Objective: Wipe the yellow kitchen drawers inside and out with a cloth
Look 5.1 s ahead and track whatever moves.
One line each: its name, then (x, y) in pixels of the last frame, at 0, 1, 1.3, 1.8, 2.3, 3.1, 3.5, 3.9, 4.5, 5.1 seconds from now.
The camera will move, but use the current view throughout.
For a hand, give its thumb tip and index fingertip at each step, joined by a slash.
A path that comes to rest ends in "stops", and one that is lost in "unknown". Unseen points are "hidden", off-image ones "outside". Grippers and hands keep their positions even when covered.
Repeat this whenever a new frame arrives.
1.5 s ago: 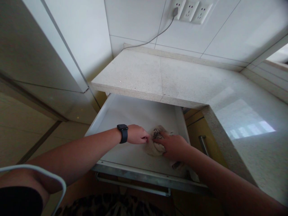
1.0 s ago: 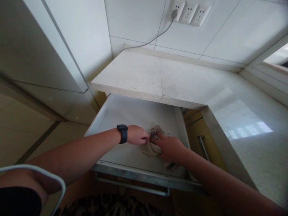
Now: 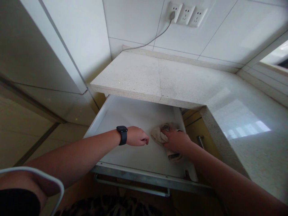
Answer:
beige cleaning cloth: (164, 134) (157, 139) (159, 137) (162, 134) (159, 136) (163, 133) (160, 134) (157, 137) (158, 137) (161, 133)
right hand: (165, 144)/(162, 131) (161, 151)/(153, 136) (161, 149)/(155, 133) (163, 144)/(159, 129) (162, 147)/(157, 131) (164, 142)/(162, 128) (162, 144)/(158, 129) (159, 148)/(153, 132) (159, 148)/(153, 132) (162, 143)/(159, 128)

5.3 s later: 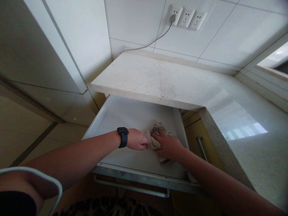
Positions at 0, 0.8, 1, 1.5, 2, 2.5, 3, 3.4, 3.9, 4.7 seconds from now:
beige cleaning cloth: (156, 138) (157, 137) (162, 133) (157, 136) (158, 136) (164, 132) (164, 132) (157, 136) (164, 132) (159, 135)
right hand: (158, 150)/(152, 133) (158, 148)/(153, 132) (162, 142)/(160, 127) (159, 148)/(153, 132) (158, 147)/(154, 131) (164, 140)/(162, 126) (164, 139)/(162, 126) (159, 148)/(153, 132) (164, 140)/(162, 126) (161, 145)/(156, 129)

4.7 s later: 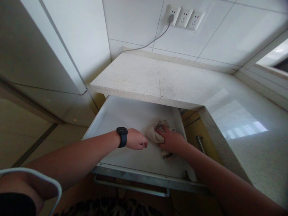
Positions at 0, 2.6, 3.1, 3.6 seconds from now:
beige cleaning cloth: (158, 134) (162, 119) (156, 121) (152, 122)
right hand: (161, 145)/(156, 129) (161, 120)/(162, 113) (156, 124)/(155, 115) (152, 127)/(149, 116)

